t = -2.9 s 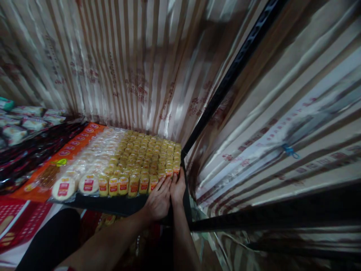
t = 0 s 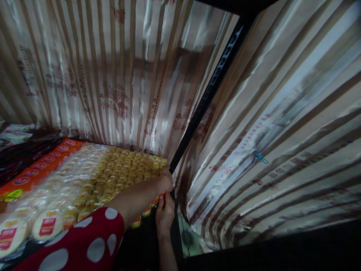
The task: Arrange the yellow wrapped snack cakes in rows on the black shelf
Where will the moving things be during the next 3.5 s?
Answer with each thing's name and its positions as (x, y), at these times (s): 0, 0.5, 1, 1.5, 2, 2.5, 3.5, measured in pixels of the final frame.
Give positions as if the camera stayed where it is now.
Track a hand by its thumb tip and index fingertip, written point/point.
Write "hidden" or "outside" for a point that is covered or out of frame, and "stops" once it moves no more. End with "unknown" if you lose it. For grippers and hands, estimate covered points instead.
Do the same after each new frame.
right hand: (162, 197)/(164, 191) (163, 196)/(167, 190) (163, 196)/(166, 189) (162, 196)/(164, 190) (162, 196)/(165, 190) (162, 197)/(164, 190) (164, 203)/(167, 199)

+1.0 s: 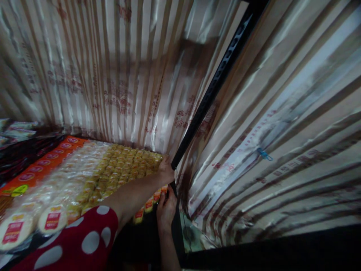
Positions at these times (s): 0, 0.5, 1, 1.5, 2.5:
right hand: (165, 193)/(168, 186) (164, 193)/(167, 187) (164, 193)/(167, 187) (164, 194)/(166, 187) (166, 199)/(169, 196)

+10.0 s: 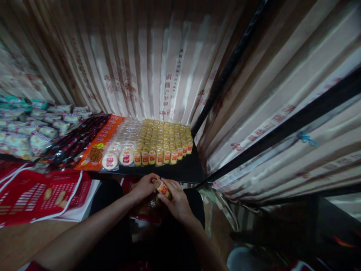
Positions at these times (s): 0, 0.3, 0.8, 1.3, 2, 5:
yellow wrapped snack cake: (163, 189) (167, 188) (187, 161) (193, 130) (197, 129) (193, 134)
left hand: (161, 183)/(161, 181) (164, 183)/(166, 182) (186, 158)/(188, 156) (191, 126)/(191, 123) (197, 132)/(197, 130) unknown
right hand: (161, 193)/(161, 179) (167, 193)/(167, 180) (188, 167)/(193, 158) (196, 144)/(197, 143) (191, 144)/(193, 141) (145, 201)/(146, 197)

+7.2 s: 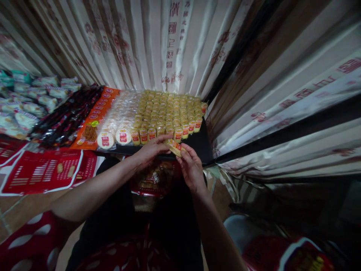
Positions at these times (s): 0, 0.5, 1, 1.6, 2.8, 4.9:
yellow wrapped snack cake: (174, 148) (175, 148) (192, 125) (209, 106) (209, 113) (206, 112)
left hand: (172, 147)/(175, 137) (170, 145)/(172, 133) (189, 119)/(190, 109) (209, 103)/(216, 96) (209, 107)/(213, 103) unknown
right hand: (183, 150)/(182, 144) (182, 150)/(184, 141) (204, 128)/(208, 125) (199, 124)/(204, 120) (197, 126)/(205, 122) (148, 162)/(148, 158)

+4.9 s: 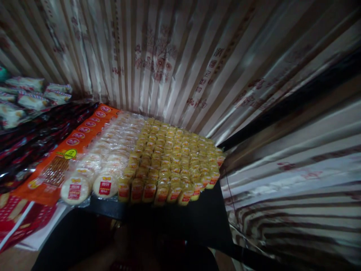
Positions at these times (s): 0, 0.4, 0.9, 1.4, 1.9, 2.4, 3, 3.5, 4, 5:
yellow wrapped snack cake: hidden hidden (128, 249) (152, 260) (167, 240) (221, 193) (231, 163) (224, 168) (223, 168) (220, 168)
right hand: (131, 225)/(134, 216) (132, 231)/(133, 222) (137, 256)/(137, 239) outside/(166, 239) (192, 248)/(188, 220) (215, 195)/(220, 184) (207, 191)/(213, 181) (206, 190)/(215, 181) (207, 190)/(214, 181) (140, 267)/outside

